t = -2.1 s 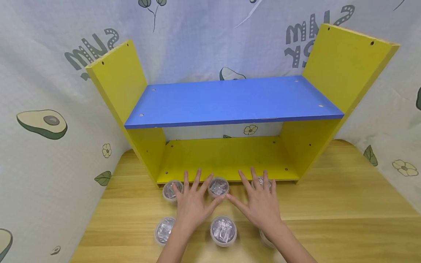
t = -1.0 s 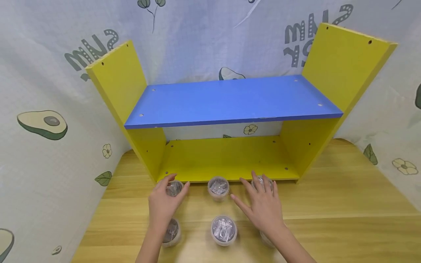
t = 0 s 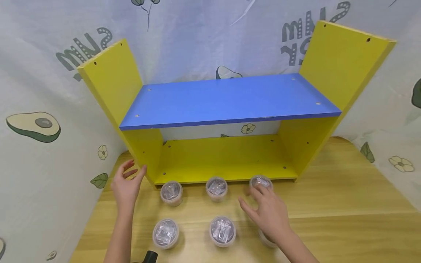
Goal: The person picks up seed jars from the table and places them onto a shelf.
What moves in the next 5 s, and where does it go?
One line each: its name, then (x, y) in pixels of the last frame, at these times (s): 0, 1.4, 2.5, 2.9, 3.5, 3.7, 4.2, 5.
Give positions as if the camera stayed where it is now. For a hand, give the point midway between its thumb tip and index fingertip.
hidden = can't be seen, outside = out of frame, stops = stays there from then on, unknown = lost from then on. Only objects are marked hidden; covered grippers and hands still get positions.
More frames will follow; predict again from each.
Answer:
clear seed jar with purple label: (267, 238) (267, 238) (270, 231) (272, 233) (283, 220) (284, 216) (286, 198) (300, 180)
right hand: (251, 201) (268, 225) (270, 232) (274, 235) (283, 222) (285, 218) (289, 202) (304, 180)

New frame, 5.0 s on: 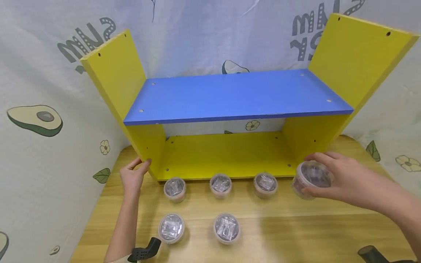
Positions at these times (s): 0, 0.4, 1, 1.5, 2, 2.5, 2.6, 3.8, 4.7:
clear seed jar with purple label: (312, 180) (317, 171) (322, 155) (324, 141) (326, 126) (322, 112) (321, 109) (322, 98) (311, 83)
right hand: (312, 179) (317, 169) (325, 153) (329, 135) (332, 115) (330, 99) (329, 96) (328, 82) (317, 71)

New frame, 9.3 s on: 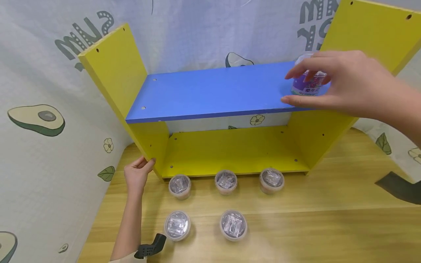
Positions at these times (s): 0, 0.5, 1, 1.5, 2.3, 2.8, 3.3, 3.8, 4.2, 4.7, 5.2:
right hand: (299, 94) (284, 121) (280, 141) (276, 151) (262, 171) (253, 186) (247, 201) (240, 210) (237, 218) (234, 224) (233, 225)

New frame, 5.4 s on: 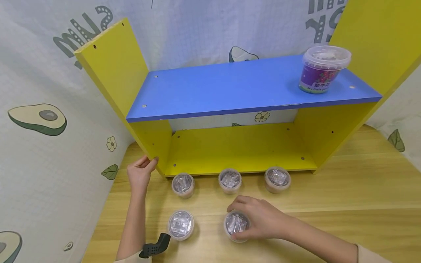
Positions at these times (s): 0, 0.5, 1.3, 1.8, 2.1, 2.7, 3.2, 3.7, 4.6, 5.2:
clear seed jar with foil top: (237, 226) (237, 226) (237, 226) (237, 227) (237, 227) (237, 226) (237, 227) (237, 227) (241, 214) (243, 211)
right hand: (237, 228) (239, 231) (240, 231) (240, 230) (240, 231) (240, 231) (240, 231) (240, 231) (244, 218) (246, 215)

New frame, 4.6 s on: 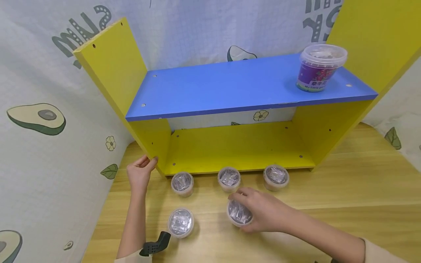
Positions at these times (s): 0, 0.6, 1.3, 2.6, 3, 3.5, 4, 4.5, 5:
clear seed jar with foil top: (240, 212) (242, 209) (244, 208) (252, 188) (253, 181) (253, 168) (252, 161) (251, 156) (251, 155)
right hand: (243, 216) (245, 212) (246, 211) (254, 194) (255, 188) (255, 174) (252, 167) (250, 162) (250, 161)

